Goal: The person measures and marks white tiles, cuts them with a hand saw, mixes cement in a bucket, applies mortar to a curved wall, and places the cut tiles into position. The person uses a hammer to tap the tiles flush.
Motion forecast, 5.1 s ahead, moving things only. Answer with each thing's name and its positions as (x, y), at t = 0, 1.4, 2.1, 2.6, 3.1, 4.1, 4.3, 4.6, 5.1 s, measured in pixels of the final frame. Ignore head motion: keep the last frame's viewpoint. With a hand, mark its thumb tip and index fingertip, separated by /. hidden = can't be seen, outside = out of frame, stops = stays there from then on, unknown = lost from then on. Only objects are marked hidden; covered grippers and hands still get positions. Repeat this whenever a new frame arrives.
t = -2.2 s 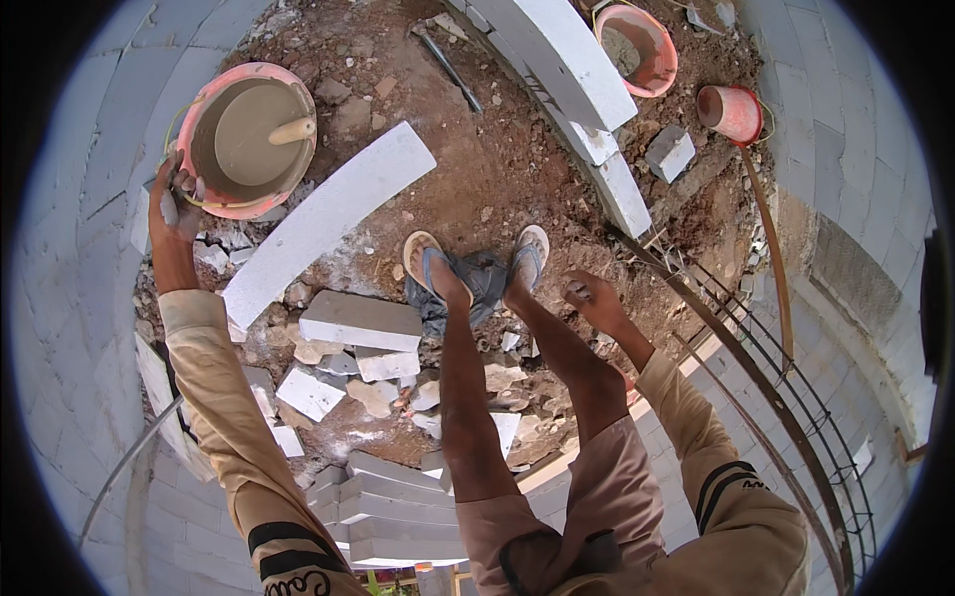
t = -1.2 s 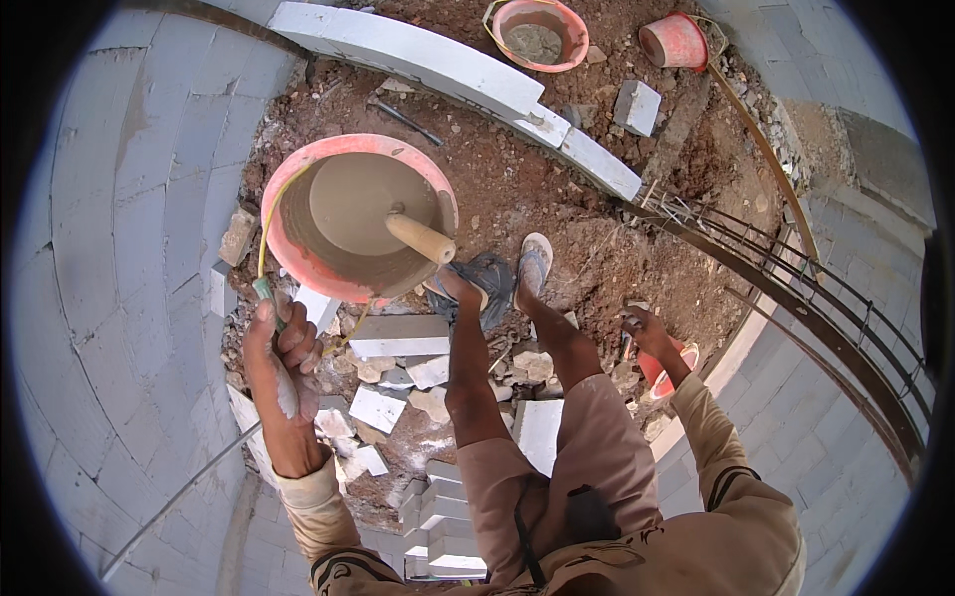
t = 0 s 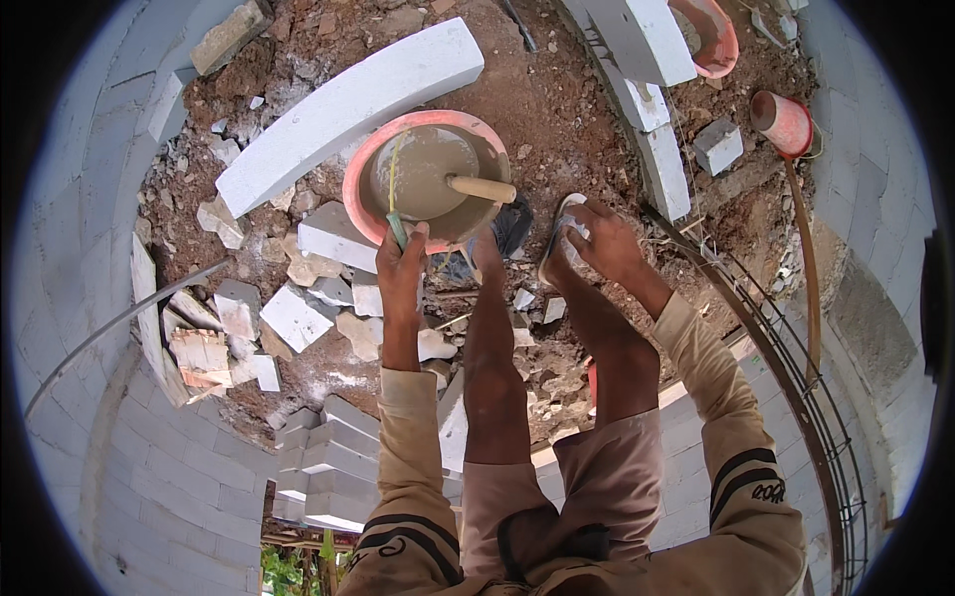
long white block: (346, 107) (346, 107) (346, 107) (346, 107) (346, 107) (343, 100) (354, 86) (398, 55) (722, 125)
left hand: (416, 224)/(416, 230) (320, 219)/(319, 215) (289, 145)/(261, 86) (289, 134)/(269, 77) (293, 141)/(288, 68) (279, 173)/(262, 103) (280, 172)/(259, 104) (287, 136)/(282, 56) (573, 68)/(714, 42)
right hand: (570, 233)/(571, 212) (518, 194)/(520, 171) (547, 182)/(554, 174) (561, 211)/(566, 203) (562, 216)/(568, 209) (416, 86)/(363, 48) (421, 88)/(370, 46) (472, 66)/(433, 10) (745, 194)/(788, 162)

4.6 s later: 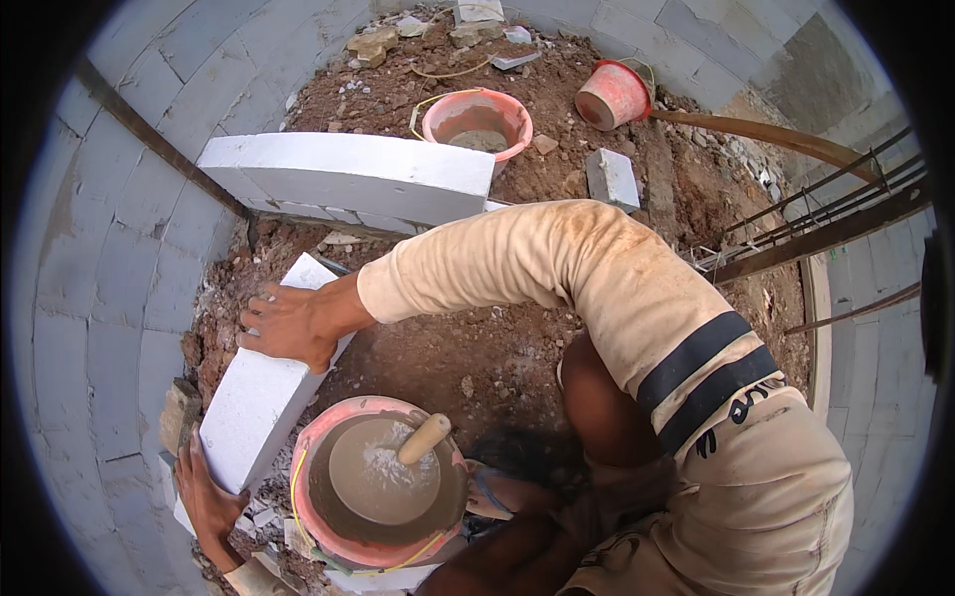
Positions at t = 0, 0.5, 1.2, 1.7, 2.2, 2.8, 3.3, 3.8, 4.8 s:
long white block: (266, 390) (451, 160) (635, 148) (629, 166) (627, 170) (632, 158) (616, 176) (605, 196) (599, 198)
left hand: (243, 499)/(190, 432) (281, 300)/(331, 115) (585, 141)/(644, 90) (577, 160)/(633, 110) (569, 162)/(618, 110) (567, 151)/(610, 92) (576, 171)/(617, 126) (563, 193)/(600, 154) (556, 195)/(592, 154)
right hand: (321, 359)/(250, 336) (616, 164)/(567, 71) (745, 197)/(736, 133) (735, 213)/(720, 149) (727, 210)/(709, 146) (726, 179)/(708, 121) (704, 209)/(687, 154) (683, 223)/(666, 176) (678, 217)/(662, 174)

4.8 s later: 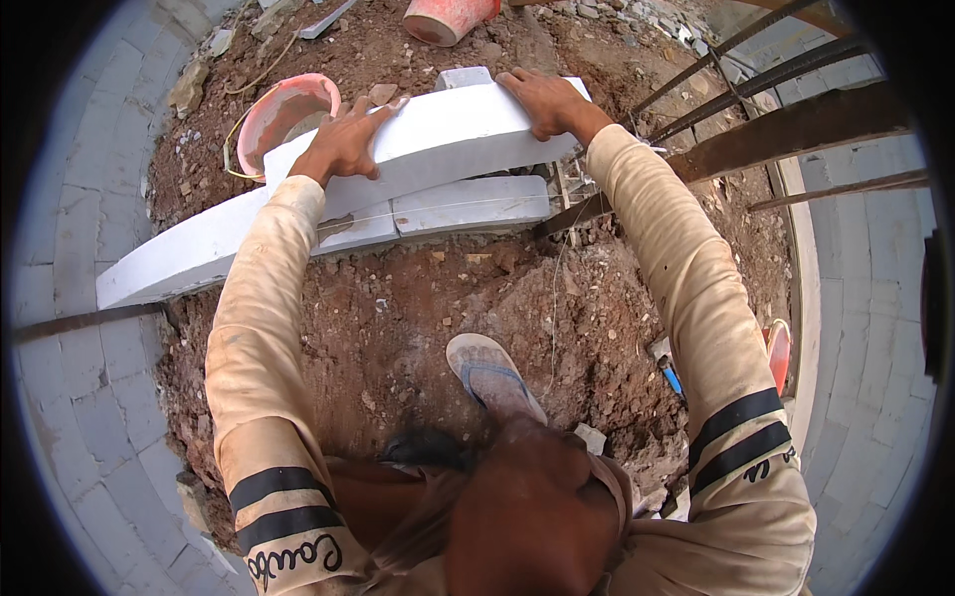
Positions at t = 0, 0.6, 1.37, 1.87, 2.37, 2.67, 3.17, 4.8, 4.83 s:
long white block: (440, 140) (438, 144) (440, 134) outside (95, 405) (189, 528) (255, 512) (225, 515) (226, 517)
left hand: (368, 176)/(396, 103) (373, 181)/(405, 108) (372, 175)/(394, 100) (311, 66)/outside unknown
right hand: (544, 128)/(505, 82) (543, 129)/(502, 84) (550, 115)/(496, 66) outside unknown

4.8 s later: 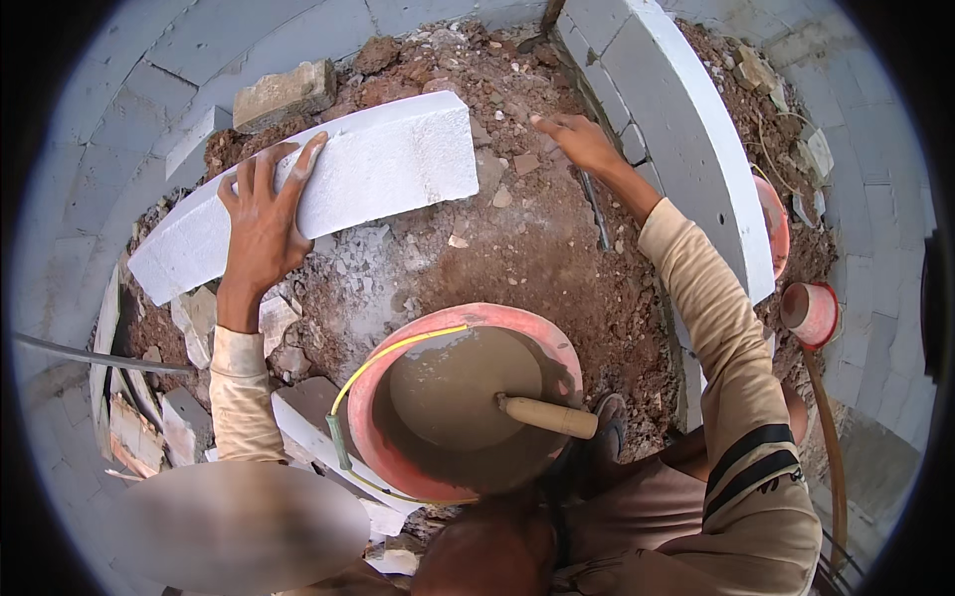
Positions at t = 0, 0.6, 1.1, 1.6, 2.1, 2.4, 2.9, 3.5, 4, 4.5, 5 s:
long white block: (325, 182) (315, 145) (332, 126) (301, 148) (303, 154) (303, 162) (282, 168) (283, 193) (254, 270) hidden hidden
metal hammer: (595, 209) (582, 156) (619, 172) (618, 142) (571, 120) (563, 128) (571, 194) (576, 268) (576, 268) hidden hidden
left hand: (292, 236)/(314, 141) (284, 195)/(322, 89) (260, 173)/(271, 87) (286, 197)/(332, 88) (284, 190)/(336, 86) (320, 192)/(351, 103) (350, 174)/(369, 104) (254, 216)/(252, 151) (215, 316)/(171, 245) unknown
right hand: (535, 121)/(547, 126) (579, 173)/(586, 180) (570, 181)/(574, 179) (609, 170)/(594, 166) (586, 124)/(587, 167) (581, 141)/(579, 168) (544, 226)/(544, 218) (447, 177)/(387, 103) (477, 142)/(364, 78) unknown

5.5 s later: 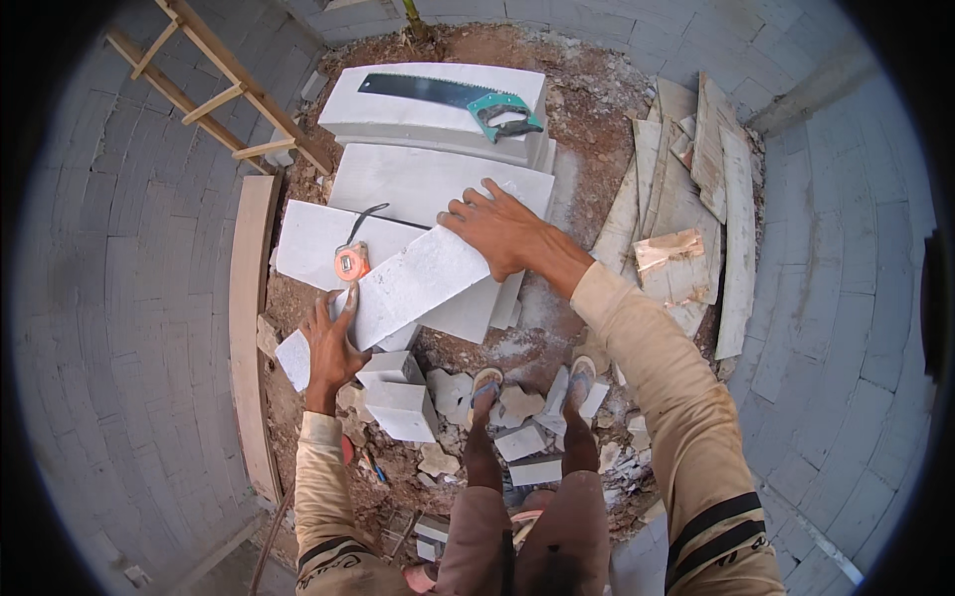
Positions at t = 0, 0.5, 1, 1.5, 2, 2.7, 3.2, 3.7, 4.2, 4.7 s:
long white block: (410, 286) (430, 289) (433, 286) (427, 279) (415, 283) (415, 281) (431, 271) (434, 266) (440, 267) (442, 262)
hand saw with teal handle: (451, 95) (448, 95) (447, 94) (547, 135) (529, 249) (552, 290) (543, 289) (526, 276) (534, 291) (553, 332)
left hand: (365, 354)/(355, 289) (378, 365)/(352, 296) (384, 362)/(351, 296) (419, 287)/(392, 251) (485, 204)/(473, 201) (480, 205)/(466, 204) (475, 203)/(458, 203) (468, 201)/(457, 198) (459, 196)/(451, 194) (458, 192)/(450, 190)
right hand: (509, 279)/(446, 223) (518, 144)/(502, 123) (505, 143)/(500, 120) (599, 253)/(594, 225) (582, 407)/(586, 366) (590, 445)/(601, 386) (581, 458)/(591, 396) (568, 448)/(582, 386) (569, 460)/(586, 396) (596, 496)/(613, 432)

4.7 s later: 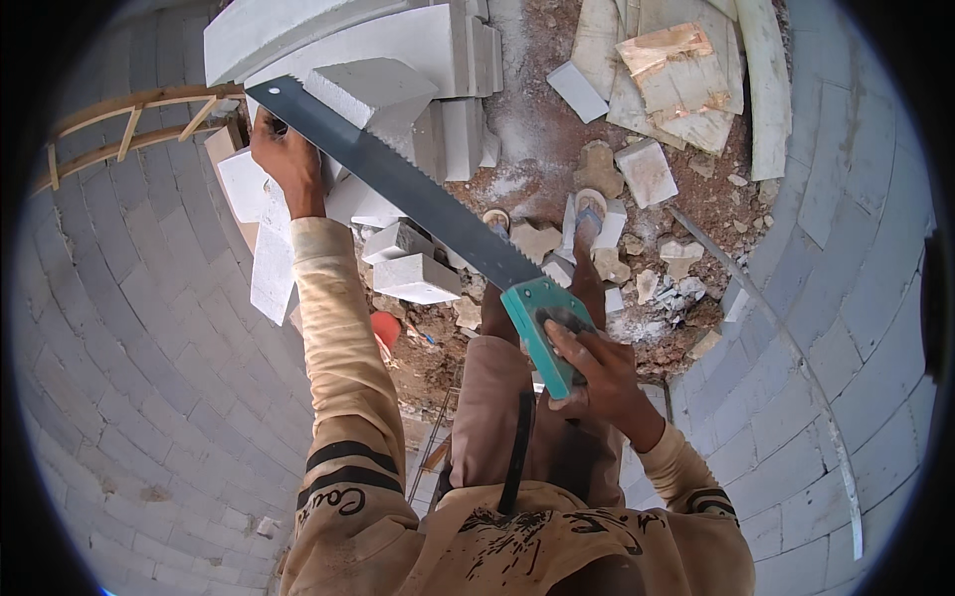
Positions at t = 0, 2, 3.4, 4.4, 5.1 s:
hand saw with teal handle: (440, 213) (503, 158) (406, 176) (397, 162) (430, 182)
right hand: (541, 400)/(552, 325) (594, 366)/(600, 278) (509, 367)/(516, 277) (470, 350)/(476, 252) (520, 378)/(527, 271)

